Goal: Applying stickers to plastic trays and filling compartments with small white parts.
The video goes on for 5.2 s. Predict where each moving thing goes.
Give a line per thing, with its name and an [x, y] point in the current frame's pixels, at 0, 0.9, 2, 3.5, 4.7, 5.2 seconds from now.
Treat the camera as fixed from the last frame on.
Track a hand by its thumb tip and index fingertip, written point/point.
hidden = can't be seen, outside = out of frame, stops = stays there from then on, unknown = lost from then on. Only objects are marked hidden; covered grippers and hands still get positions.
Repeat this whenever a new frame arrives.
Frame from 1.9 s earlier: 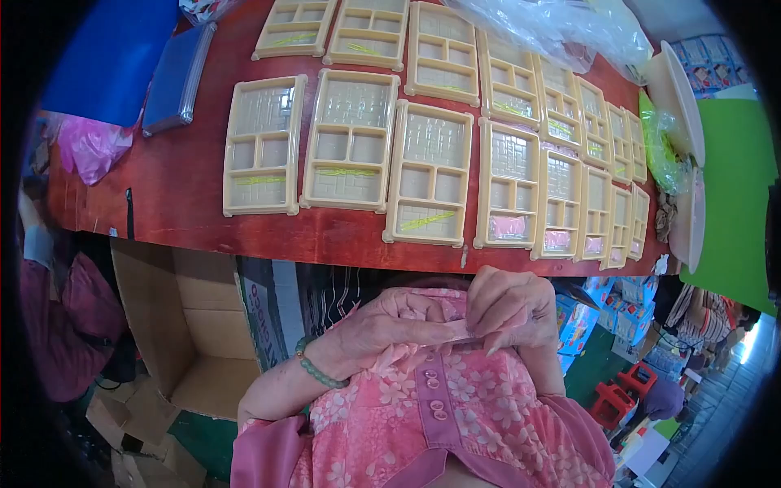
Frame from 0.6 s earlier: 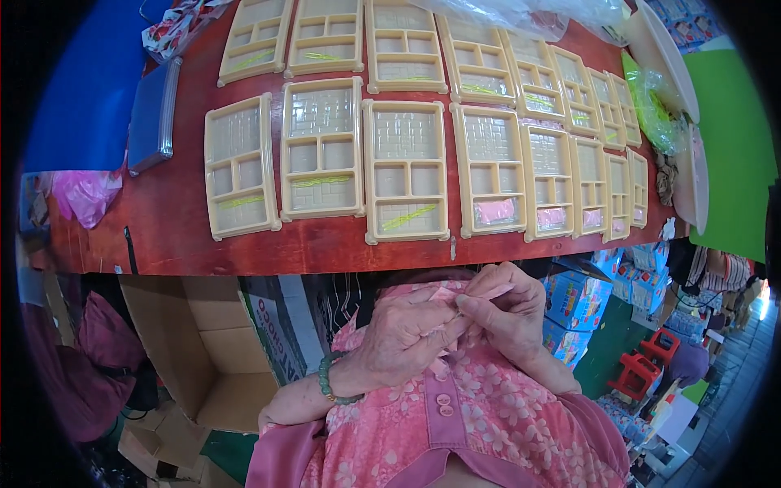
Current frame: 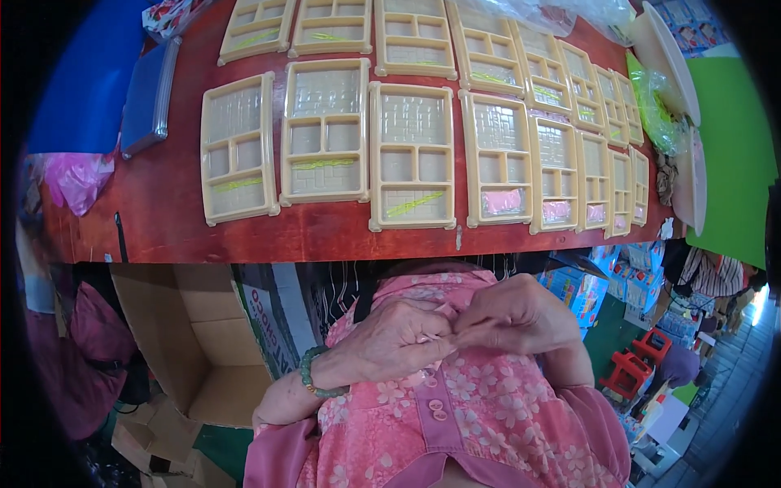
bunch of pink packets: [433, 338] [454, 337] [418, 335] [403, 322] [381, 311] [358, 317]
small pink packet: hidden hidden hidden hidden [405, 279] [298, 184]
left hand: [455, 348]/[438, 352] [464, 366]/[442, 364] [436, 362]/[433, 362] [429, 335]/[439, 318] [414, 327]/[413, 324] [351, 262]/[377, 288]
right hand: [466, 337]/[465, 321] [470, 355]/[472, 357] [502, 351]/[505, 350] [422, 212]/[423, 204] [434, 256]/[425, 246] [345, 169]/[338, 159]

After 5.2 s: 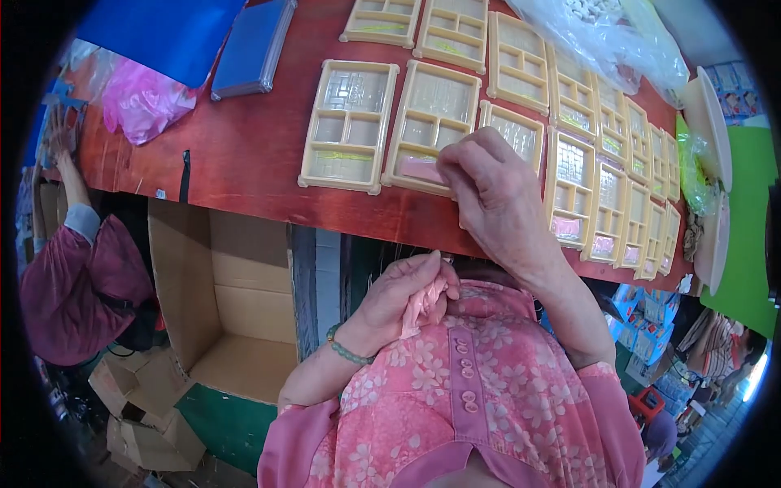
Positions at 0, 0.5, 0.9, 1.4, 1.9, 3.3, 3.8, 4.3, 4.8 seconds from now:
bunch of pink packets: [423, 305] [406, 302] [392, 299] [360, 290] [368, 308] [395, 239] [428, 231] [398, 235] [402, 207]
small pink packet: hidden hidden [393, 197] [334, 163] [337, 169] stops
small pink packet: hidden hidden hidden hidden hidden hidden [437, 200] [445, 52] [446, 45]
left hand: [430, 254]/[447, 281] [425, 257]/[449, 269] [381, 257]/[405, 269] [346, 261]/[371, 236] [348, 274]/[372, 236] [421, 232]/[401, 167] [450, 241]/[441, 168] [392, 189]/[415, 166] [373, 151]/[391, 135]
right hand: [454, 169]/[451, 159] [414, 322]/[418, 303] [416, 198]/[414, 191] [355, 159]/[356, 150] [370, 278]/[376, 259] [395, 178]/[395, 165] [442, 179]/[432, 176] [463, 44]/[466, 42] [427, 224]/[448, 196]

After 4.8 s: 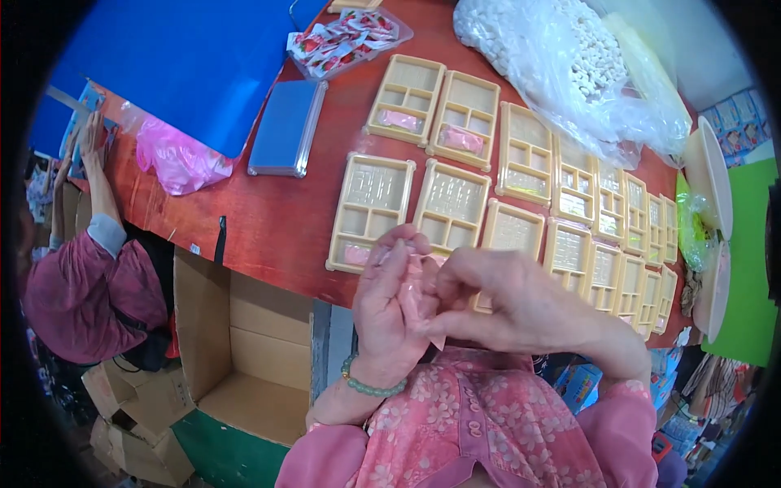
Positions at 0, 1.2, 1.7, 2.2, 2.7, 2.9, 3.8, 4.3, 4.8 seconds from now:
bunch of pink packets: [416, 295] [441, 299] [453, 293] [464, 286] [480, 287] [479, 283] [514, 301] [509, 311] [523, 302]
small pink packet: hidden [492, 301] [506, 298] [526, 250] [522, 180] [528, 172] stops
small pink packet: hidden hidden hidden hidden hidden hidden [554, 277] [551, 298] [563, 295]
left hand: [394, 246]/[410, 230] [474, 287]/[469, 291] [486, 282]/[485, 287] [491, 277]/[493, 275] [494, 260]/[502, 232] [484, 244]/[499, 221] [518, 274]/[530, 263] [539, 305]/[537, 298] [550, 306]/[552, 287]
right hand: [437, 317]/[455, 292] [495, 312]/[495, 276] [523, 308]/[515, 284] [539, 255]/[540, 252] [541, 177]/[540, 173] [542, 211]/[541, 198] [565, 276]/[551, 267] [563, 302]/[562, 293] [569, 297]/[569, 291]

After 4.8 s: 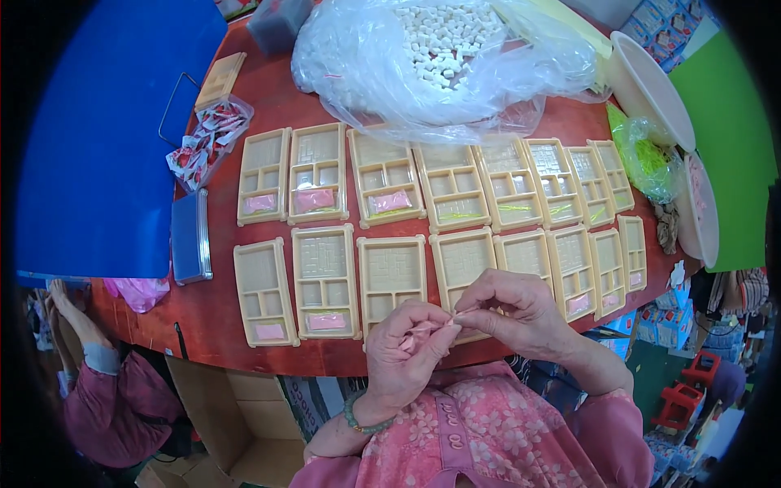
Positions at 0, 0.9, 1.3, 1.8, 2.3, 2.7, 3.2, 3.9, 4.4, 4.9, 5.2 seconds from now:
bunch of pink packets: [416, 337] [406, 332] [415, 322] [435, 332] [462, 343] [468, 331] [466, 328] [481, 333] [507, 325] [509, 313] [516, 313]
small pink packet: [460, 318] [461, 302] [463, 207] [455, 209] stops
small pink packet: hidden hidden hidden hidden [494, 303] [516, 208] stops
small pink packet: hidden hidden hidden hidden hidden hidden hidden [545, 301] [563, 208] stops
left hand: [452, 332]/[447, 312] [439, 323]/[441, 313] [418, 302]/[427, 264] [446, 322]/[442, 261] [465, 317]/[487, 314] [469, 314]/[491, 311] [487, 327]/[493, 306] [514, 330]/[514, 316] [488, 289]/[515, 276] [523, 300]/[519, 265] [519, 299]/[529, 273]
right hand: [465, 320]/[463, 313] [480, 289]/[477, 280] [473, 202]/[475, 200] [465, 293]/[463, 278] [513, 287]/[513, 282] [536, 202]/[540, 205] [535, 212]/[541, 207] [567, 281]/[563, 280] [571, 201]/[575, 202] [563, 256]/[570, 239] [532, 309]/[528, 288]

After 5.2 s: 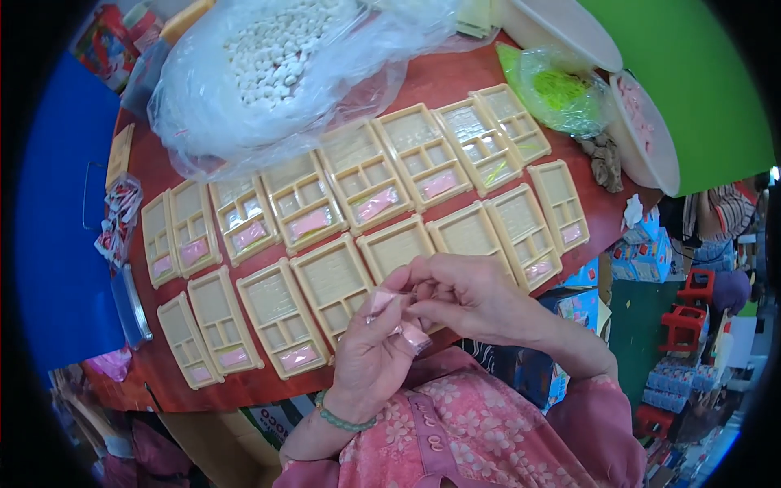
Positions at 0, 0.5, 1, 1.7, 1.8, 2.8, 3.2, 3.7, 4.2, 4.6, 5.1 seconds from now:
bunch of pink packets: [398, 320] [425, 332] [424, 327] [415, 305] [417, 305] [431, 321] [432, 304] hidden hidden hidden hidden
small pink packet: hidden hidden hidden [438, 300] [440, 299] [522, 148] [530, 144] stops
left hand: [394, 304]/[408, 269] [430, 318]/[437, 276] [432, 314]/[435, 275] [414, 295]/[416, 253] [415, 296]/[418, 254] [419, 289]/[448, 271] [419, 267]/[450, 248] [549, 229]/[546, 202] [251, 210]/[233, 184] [128, 231]/[105, 225] [142, 210]/[129, 183]
right hand: [420, 310]/[408, 287] [504, 186]/[499, 179] [505, 170]/[505, 167] [441, 315]/[443, 303] [444, 314]/[446, 303] [533, 145]/[530, 139] [512, 201]/[509, 180] [602, 178]/[606, 159] [636, 125]/[636, 113] [582, 111]/[580, 104] [560, 138]/[556, 134]

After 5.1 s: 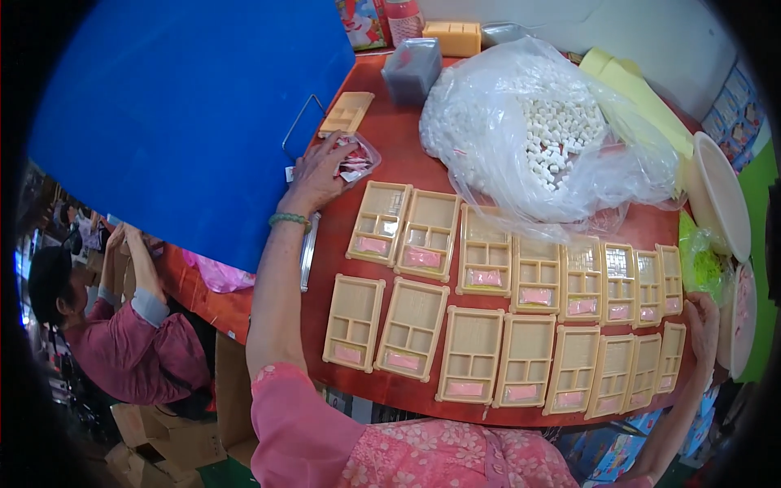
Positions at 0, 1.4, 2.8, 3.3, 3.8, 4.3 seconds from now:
bunch of red and white sachets: [347, 161] [313, 164] [540, 376] [539, 377] [552, 390] [567, 391]
red and white strawberry sachet: hidden hidden [587, 393] [671, 320] [671, 304] [665, 299]
left hand: [351, 176]/[351, 144] [287, 145]/[292, 138] [535, 353]/[539, 347] [531, 358]/[539, 348] [542, 366]/[554, 363] [565, 368]/[575, 357]
right hand: [690, 305]/[688, 301] [654, 333]/[654, 323] [580, 382]/[567, 371] [670, 319]/[668, 310] [673, 303]/[670, 299] [670, 293]/[675, 287]

